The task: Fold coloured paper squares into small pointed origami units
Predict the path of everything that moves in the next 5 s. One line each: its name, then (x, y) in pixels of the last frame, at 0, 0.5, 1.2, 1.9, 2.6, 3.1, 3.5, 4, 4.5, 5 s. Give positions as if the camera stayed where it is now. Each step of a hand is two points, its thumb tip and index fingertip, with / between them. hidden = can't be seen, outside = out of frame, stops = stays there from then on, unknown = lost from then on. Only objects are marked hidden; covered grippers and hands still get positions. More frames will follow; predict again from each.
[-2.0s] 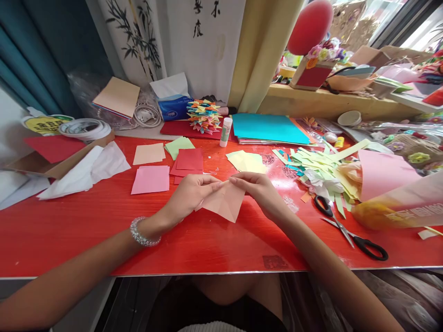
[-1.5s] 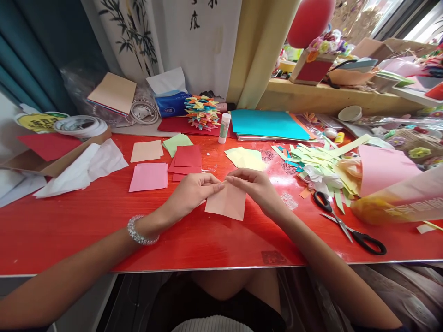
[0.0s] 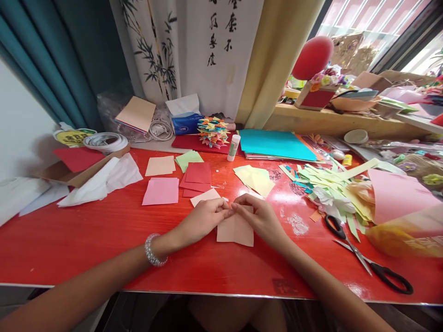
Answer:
peach paper square: (236, 227) (236, 225) (233, 214) (227, 215) (229, 214) (230, 217) (229, 219) (229, 219) (228, 222) (228, 226)
left hand: (236, 208)/(231, 217) (236, 209)/(230, 220) (230, 197)/(226, 203) (228, 198)/(227, 199) (230, 199)/(227, 204) (231, 203)/(228, 208) (231, 206)/(225, 213) (229, 208)/(224, 214) (229, 212)/(222, 220) (229, 217)/(224, 218)
right hand: (232, 203)/(234, 210) (234, 202)/(235, 208) (239, 198)/(232, 197) (234, 200)/(230, 199) (233, 200)/(228, 209) (232, 204)/(230, 214) (230, 205)/(231, 217) (230, 206)/(236, 219) (228, 208)/(237, 219) (226, 210)/(230, 219)

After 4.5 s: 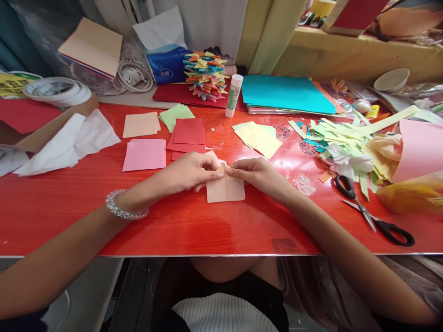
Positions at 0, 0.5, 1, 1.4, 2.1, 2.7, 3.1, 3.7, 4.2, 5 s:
peach paper square: (225, 185) (225, 190) (223, 193) (217, 162) (235, 142) (223, 153) (230, 156) stops
left hand: (226, 174)/(218, 184) (226, 180)/(220, 181) (225, 170)/(222, 178) (212, 141)/(207, 148) (222, 153)/(217, 156) (221, 150)/(218, 155) (215, 149)/(220, 142) (222, 151)/(223, 147) (222, 157)/(224, 156) (227, 155)/(220, 167)
right hand: (225, 169)/(236, 182) (222, 172)/(228, 183) (221, 177)/(225, 185) (237, 154)/(237, 172) (233, 152)/(223, 168) (226, 161)/(225, 169) (228, 159)/(225, 165) (227, 163)/(228, 174) stops

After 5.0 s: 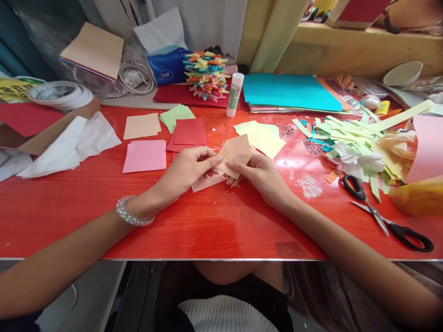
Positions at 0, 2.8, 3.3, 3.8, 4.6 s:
peach paper square: (234, 155) (246, 148) (248, 152) (245, 155) (243, 149)
left hand: (226, 155)/(220, 168) (230, 246)/(224, 224) (237, 147)/(232, 157) (234, 149)/(232, 156) (247, 156)/(229, 168)
right hand: (226, 161)/(228, 173) (236, 153)/(240, 170) (240, 155)/(243, 170) (238, 160)/(250, 176) (246, 153)/(254, 163)

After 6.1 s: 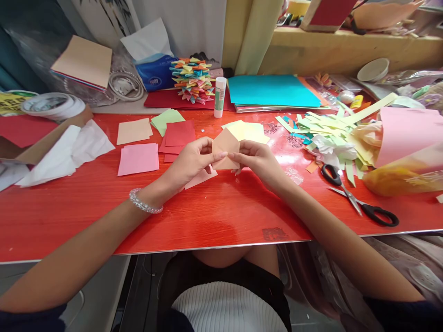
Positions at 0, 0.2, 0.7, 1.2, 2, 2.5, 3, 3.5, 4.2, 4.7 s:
peach paper square: (226, 149) (225, 148) (221, 148) (227, 152) (234, 153) (226, 153) (230, 154) (233, 158) (231, 166) (228, 157)
left hand: (231, 154)/(224, 156) (229, 151)/(218, 156) (220, 143)/(218, 147) (222, 142)/(228, 145) (227, 145)/(229, 139) (217, 141)/(226, 136) (222, 145)/(230, 139) (227, 142)/(232, 144) (228, 155)/(225, 156) (224, 149)/(227, 150)
right hand: (228, 154)/(230, 157) (227, 153)/(225, 156) (225, 157)/(224, 158) (233, 146)/(232, 146) (237, 145)/(228, 147) (234, 148)/(227, 146) (239, 145)/(235, 141) (240, 146)/(235, 144) (231, 152)/(229, 152) (231, 149)/(228, 156)

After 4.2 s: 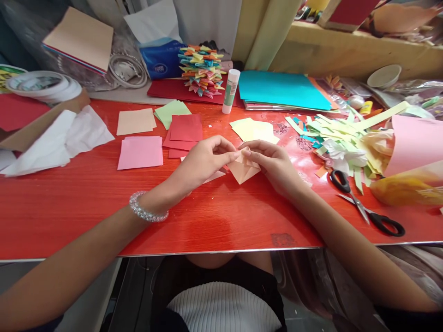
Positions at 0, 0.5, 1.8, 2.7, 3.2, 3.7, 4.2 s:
peach paper square: (242, 166) (240, 157) (237, 166) (235, 170) (237, 161) (246, 151) (243, 153)
left hand: (241, 154)/(236, 155) (237, 148)/(238, 149) (245, 157)/(232, 162) (240, 151)/(233, 159) (239, 148)/(224, 162) (245, 144)/(233, 158) (246, 146)/(234, 154)
right hand: (244, 151)/(240, 151) (244, 149)/(239, 156) (240, 155)/(240, 167) (236, 162)/(244, 172) (243, 148)/(240, 161) (253, 143)/(247, 151) (251, 146)/(245, 155)

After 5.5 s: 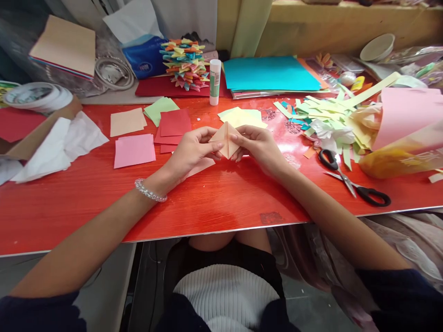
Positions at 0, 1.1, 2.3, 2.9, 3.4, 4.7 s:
left hand: (230, 144)/(227, 139) (223, 126)/(227, 139) (220, 134)/(224, 127) (221, 137)/(225, 133) (221, 139)/(221, 129) (223, 139)/(226, 137)
right hand: (230, 134)/(230, 141) (231, 133)/(232, 139) (233, 136)/(230, 130) (232, 138)/(230, 136) (227, 138)/(226, 135) (219, 146)/(223, 157)

